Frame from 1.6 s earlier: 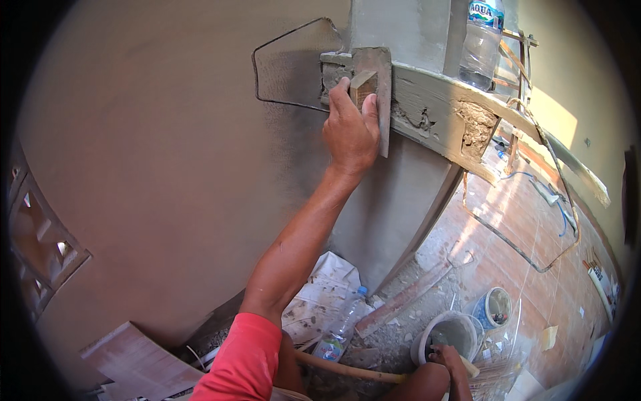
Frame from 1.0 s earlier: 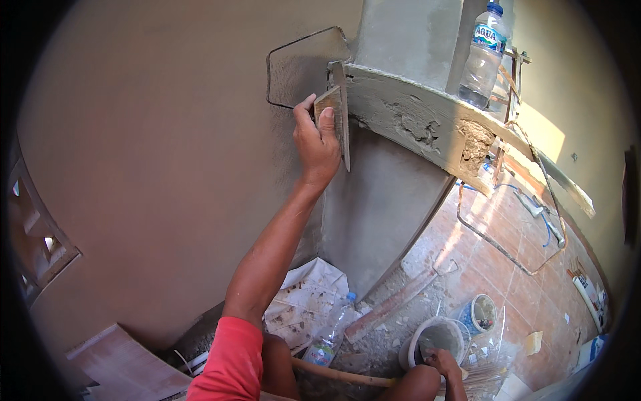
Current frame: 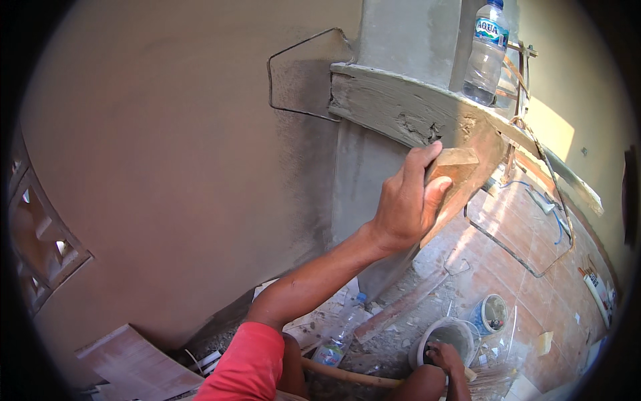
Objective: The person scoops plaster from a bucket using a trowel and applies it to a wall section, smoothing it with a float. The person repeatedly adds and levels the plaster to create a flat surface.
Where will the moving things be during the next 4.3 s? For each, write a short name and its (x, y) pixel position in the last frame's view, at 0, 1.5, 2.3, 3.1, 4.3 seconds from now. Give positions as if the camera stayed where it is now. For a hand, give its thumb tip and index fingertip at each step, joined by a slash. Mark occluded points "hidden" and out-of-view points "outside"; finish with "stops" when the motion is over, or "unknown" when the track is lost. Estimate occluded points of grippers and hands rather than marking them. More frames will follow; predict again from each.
wooden plastering float: (461, 175) (450, 147) (458, 42) (493, 198) (344, 94)
metal trowel with wooden handle: (435, 351) (447, 361) stops
left hand: (446, 179)/(433, 144) (444, 142)/(423, 120) outside (474, 202)/(460, 170) (330, 86)/(321, 84)

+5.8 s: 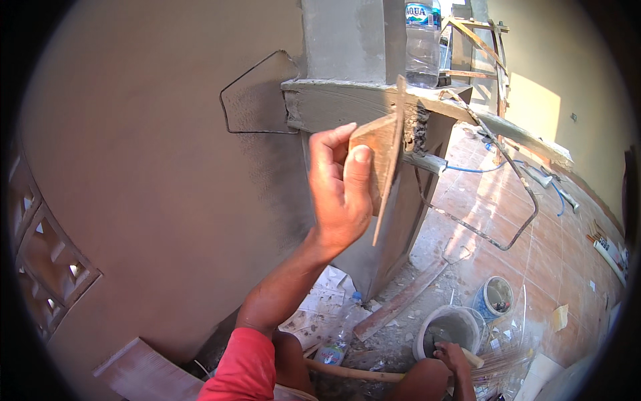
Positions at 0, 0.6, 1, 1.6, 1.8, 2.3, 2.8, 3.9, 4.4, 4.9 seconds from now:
wooden plastering float: (384, 158) (319, 87) (348, 111) (373, 220) (363, 230) (413, 217) (410, 186) (394, 90) (429, 49) (424, 158)
metal trowel with wooden handle: (452, 347) (452, 350) (453, 350) (436, 347) (428, 346) (395, 337) stops
left hand: (365, 150)/(352, 131) (304, 69)/(325, 74) (323, 87)/(350, 83) (347, 211)/(380, 205) (342, 214)/(374, 204) (325, 194)/(314, 159) (340, 110)/(328, 81) (345, 75)/(347, 56) (333, 81)/(338, 56) (254, 142)/(236, 123)
right hand: (435, 354)/(436, 347) (437, 357)/(439, 348) (438, 359)/(441, 349) (395, 294)/(385, 278) (381, 267)/(361, 251) (396, 246)/(448, 200) (427, 215)/(430, 145) (407, 92)/(394, 53) (439, 82)/(458, 25) (418, 195)/(442, 154)

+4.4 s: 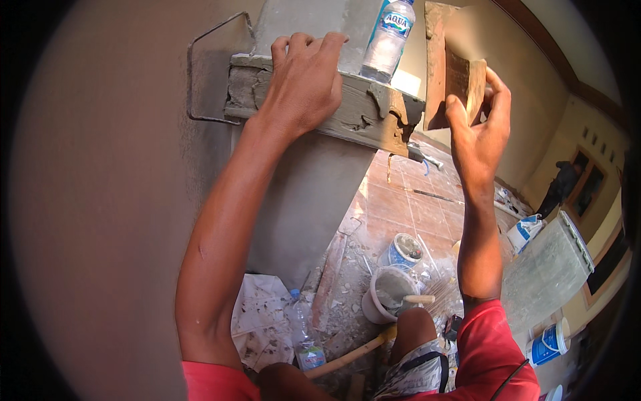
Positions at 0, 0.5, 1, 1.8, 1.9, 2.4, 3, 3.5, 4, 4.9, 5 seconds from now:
wooden plastering float: (451, 72) (401, 149) (398, 211) (273, 128) (318, 151) (432, 146) (383, 69) (439, 86) (330, 100) (280, 96) (271, 95)
left hand: (330, 65)/(342, 39) (248, 132)/(209, 98) (241, 161)/(206, 129) (171, 196)/(128, 160) (161, 207)/(116, 169) (175, 193)/(142, 162) (165, 206)/(129, 170) (173, 215)/(133, 170) (191, 223)/(141, 171) (195, 242)/(131, 184) (195, 243)/(132, 184)
right hand: (456, 100)/(481, 68) (395, 181)/(422, 146) (386, 236)/(412, 211) (281, 157)/(305, 118) (319, 172)/(327, 133) (435, 174)/(455, 135) (390, 83)/(411, 49) (437, 118)/(469, 85) (323, 133)/(355, 96) (279, 128)/(313, 88) (272, 127)/(304, 86)

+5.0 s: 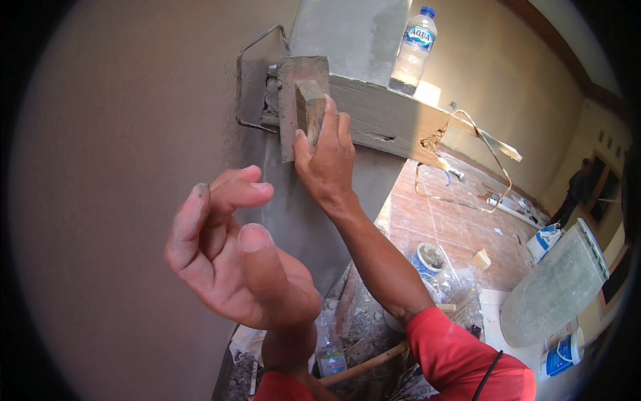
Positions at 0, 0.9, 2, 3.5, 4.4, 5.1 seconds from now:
wooden plastering float: (303, 106) (440, 103) (501, 141) (426, 115) (445, 145) (405, 205)
left hand: (250, 237)/(188, 181) (295, 263)/(206, 197) (282, 239)/(220, 177) (344, 84)/(362, 83) (342, 87)/(364, 82) (336, 87)/(363, 74)
right hand: (305, 136)/(335, 98) (462, 105)/(444, 99) (515, 171)/(501, 150) (416, 134)/(446, 114) (447, 176)/(468, 146) (410, 231)/(429, 202)

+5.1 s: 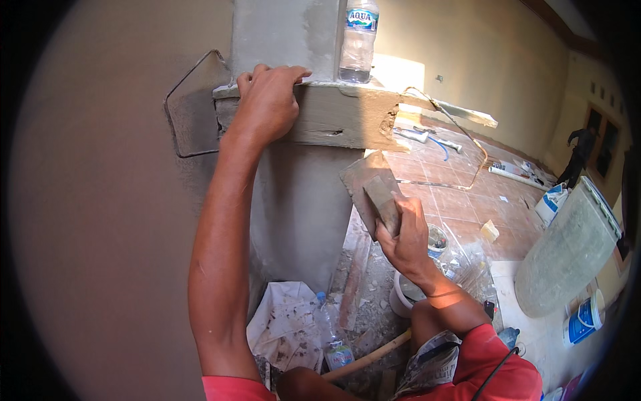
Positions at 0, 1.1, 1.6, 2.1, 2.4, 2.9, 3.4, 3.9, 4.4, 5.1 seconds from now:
wooden plastering float: (375, 194) (391, 126) (262, 137) (380, 223) (356, 202) (339, 238) (382, 230) (403, 204) (317, 115) (327, 190)
left hand: (278, 93)/(304, 72) (179, 213)/(115, 165) (210, 278)/(123, 225) (289, 259)/(228, 189) (311, 261)/(257, 172) (404, 259)/(404, 167) (247, 326)/(138, 223) (154, 259)/(115, 196) (135, 266)/(106, 219) (138, 277)/(106, 224)
right hand: (385, 221)/(398, 189) (369, 155)/(402, 131) (276, 162)/(299, 118) (388, 239)/(382, 213) (365, 218)/(357, 195) (357, 250)/(334, 228) (401, 249)/(384, 237) (425, 230)/(408, 216) (360, 134)/(333, 94) (357, 191)/(332, 151)

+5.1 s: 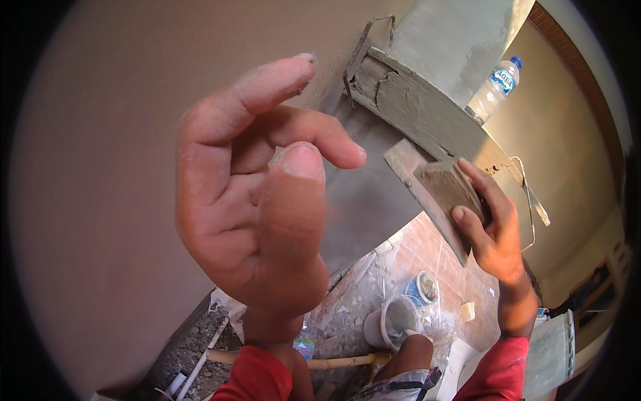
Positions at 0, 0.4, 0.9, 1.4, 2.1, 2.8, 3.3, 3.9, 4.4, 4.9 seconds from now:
wooden plastering float: (437, 196) (431, 285) (437, 296) (444, 303) (386, 292) (367, 307) (369, 313) (371, 313) (369, 313) (363, 309)
metal trowel with wooden handle: (408, 332) hidden hidden hidden (396, 330) (391, 331) (398, 331) (390, 332) (389, 336) (398, 333)
left hand: (296, 158)/(274, 60) (445, 185)/(442, 116) (425, 301)/(419, 300) (427, 310)/(426, 304) (383, 288)/(388, 286) (364, 305)/(368, 303) (365, 308)/(368, 305) (367, 309)/(369, 304) (365, 308)/(367, 305) (360, 304)/(365, 302)
right hand: (461, 212)/(460, 169) (459, 290)/(442, 277) (456, 300)/(439, 292) (460, 307)/(449, 300) (406, 333)/(406, 330) (400, 332)/(398, 332) (403, 334)/(401, 333) (396, 338)/(394, 338) (397, 336)/(396, 337) (412, 342)/(407, 335)

